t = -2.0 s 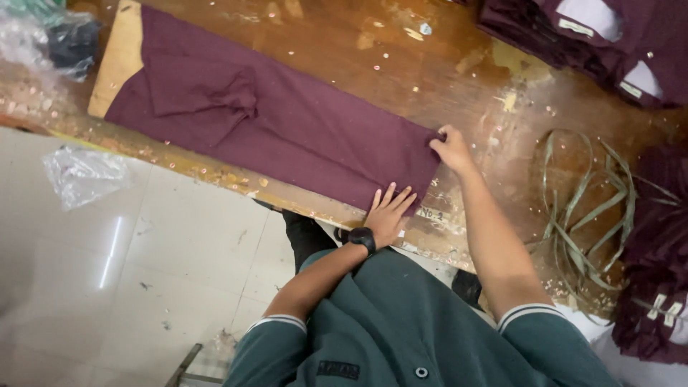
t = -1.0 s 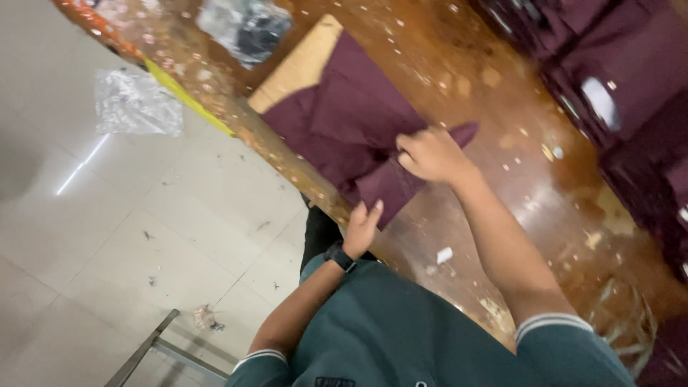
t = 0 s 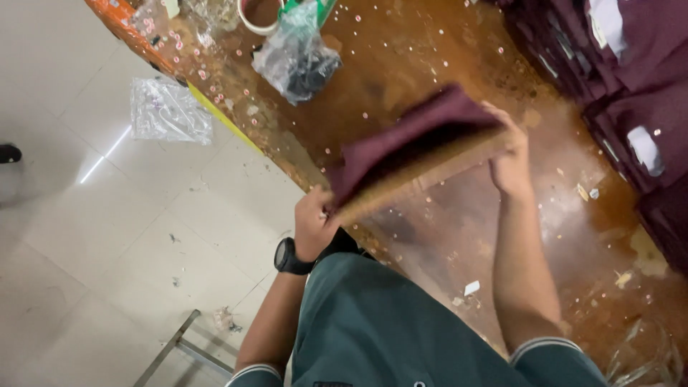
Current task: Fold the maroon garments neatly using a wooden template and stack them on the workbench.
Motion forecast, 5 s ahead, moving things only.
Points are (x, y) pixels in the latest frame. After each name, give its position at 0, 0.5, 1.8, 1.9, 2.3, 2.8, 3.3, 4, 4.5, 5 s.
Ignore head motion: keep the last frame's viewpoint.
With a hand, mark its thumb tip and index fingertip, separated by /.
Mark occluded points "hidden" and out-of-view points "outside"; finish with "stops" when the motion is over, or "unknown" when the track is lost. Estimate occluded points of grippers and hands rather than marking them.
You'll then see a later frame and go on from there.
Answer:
maroon shirt with patterned stripe: (414, 140) (398, 165) (390, 162) (384, 160) (422, 183) (676, 178) (678, 120) (685, 116) stops
wooden folding template board: (425, 177) (418, 235) (541, 228) stops
left hand: (335, 203)/(335, 204) (359, 233)/(357, 223) (355, 216)/(347, 213) (351, 212)/(342, 206) (384, 189)/(383, 169) (652, 156)/(667, 138) (626, 122)/(636, 100) (448, 242)/(465, 231) (447, 242)/(466, 230) (360, 355)/(375, 366)
right hand: (479, 145)/(482, 121) (457, 226)/(459, 221) (455, 171)/(466, 162) (442, 167)/(457, 159) (450, 208)/(453, 195) outside (668, 192)/outside (457, 270)/(479, 262) (388, 314)/(408, 314) (317, 376)/(326, 379)

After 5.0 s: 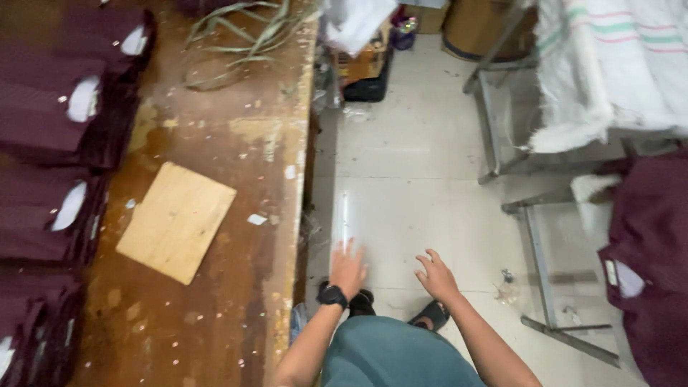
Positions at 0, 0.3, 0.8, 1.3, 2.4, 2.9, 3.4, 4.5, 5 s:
maroon shirt with patterned stripe: (656, 269) (656, 269) (656, 269) (656, 269) (445, 257) (379, 266) (321, 260) (253, 104) (197, 257)
left hand: (364, 265)/(361, 247) (457, 287)/(462, 273) (573, 266)/(582, 252) (622, 205)/(596, 195) (372, 267)/(383, 257) (255, 314)/(264, 305) (195, 298)/(201, 290) (262, 234)/(273, 236) outside
right hand: (416, 272)/(416, 258) (503, 312)/(505, 299) (637, 348)/(644, 343) (642, 362)/(631, 359) (640, 295)/(637, 288) (503, 202)/(493, 218) (405, 162)/(411, 178) (114, 13)/(118, 18) (128, 360)/(98, 359)

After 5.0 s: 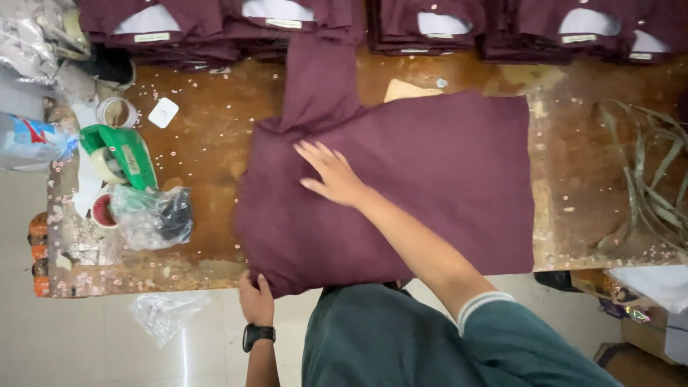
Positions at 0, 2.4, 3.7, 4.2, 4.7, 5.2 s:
maroon shirt with patterned stripe: (392, 188) (376, 184) (376, 184) (392, 192) (396, 216) (386, 169)
wooden folding template board: (411, 91) (618, 144) (279, 190) (265, 179) stops
left hand: (259, 276)/(250, 270) (360, 177)/(358, 160) (210, 238)/(203, 231) (269, 292)/(258, 275) (234, 271)/(209, 257) (292, 212)/(291, 195)
right hand: (305, 182)/(302, 147) outside (478, 282)/(491, 280) (436, 282)/(426, 275) (516, 280)/(514, 274) (418, 228)/(426, 211)

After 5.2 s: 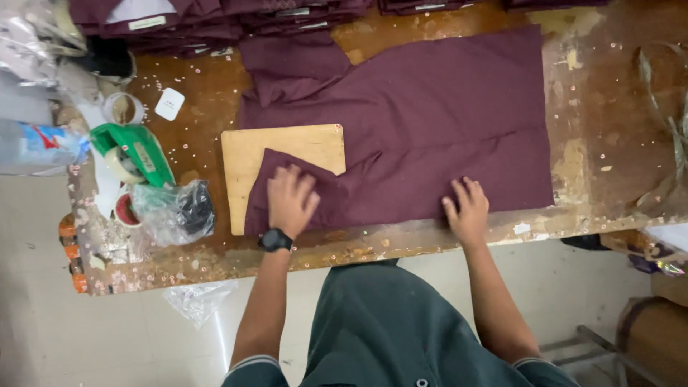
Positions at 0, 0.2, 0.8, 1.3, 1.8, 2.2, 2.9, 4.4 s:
maroon shirt with patterned stripe: (409, 140) (401, 129) (398, 120) (391, 151) (400, 165) (400, 165) (368, 181) (287, 187)
left hand: (315, 194)/(312, 176) (335, 184)/(333, 164) (278, 75)/(261, 93) (270, 180)/(255, 170) (344, 166)/(338, 149) (383, 184)/(373, 168) (481, 207)/(464, 204) (262, 227)/(257, 239)
right hand: (446, 199)/(454, 181) (482, 165)/(494, 150) (482, 51)/(475, 23) (518, 142)/(519, 145) (453, 156)/(455, 134) (537, 133)/(548, 114) (485, 116)/(482, 104) (266, 147)/(264, 125)

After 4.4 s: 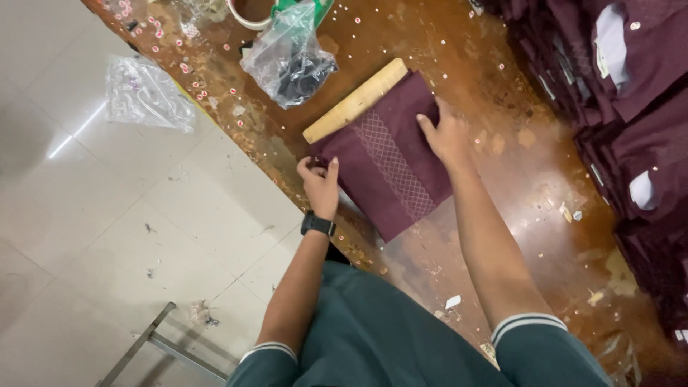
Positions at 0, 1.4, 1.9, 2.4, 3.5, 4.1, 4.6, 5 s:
maroon shirt with patterned stripe: (387, 159) (402, 179) (395, 181) (391, 210) outside outside stops
wooden folding template board: (355, 101) (428, 259) (521, 240) (534, 228) stops
left hand: (333, 160)/(310, 159) (362, 241)/(351, 233) (361, 236)/(352, 231) (366, 247)/(363, 221) outside (429, 296)/(438, 283) outside outside
right hand: (418, 116)/(435, 98) (447, 285)/(444, 283) (524, 278)/(536, 282) (426, 235)/(424, 215) outside (520, 295)/(522, 291) (334, 362)/(326, 354) outside

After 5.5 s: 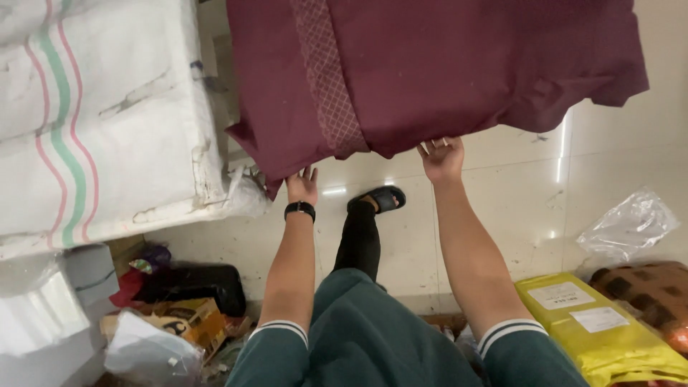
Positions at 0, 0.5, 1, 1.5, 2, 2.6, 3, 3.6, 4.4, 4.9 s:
maroon shirt with patterned stripe: (419, 70) (385, 148) outside outside outside outside outside stops
left hand: (294, 160)/(292, 156) (375, 253)/(374, 240) (586, 305)/(581, 288) outside outside outside outside outside outside outside
right hand: (442, 136)/(444, 126) (509, 273)/(503, 265) outside outside outside outside outside outside outside outside

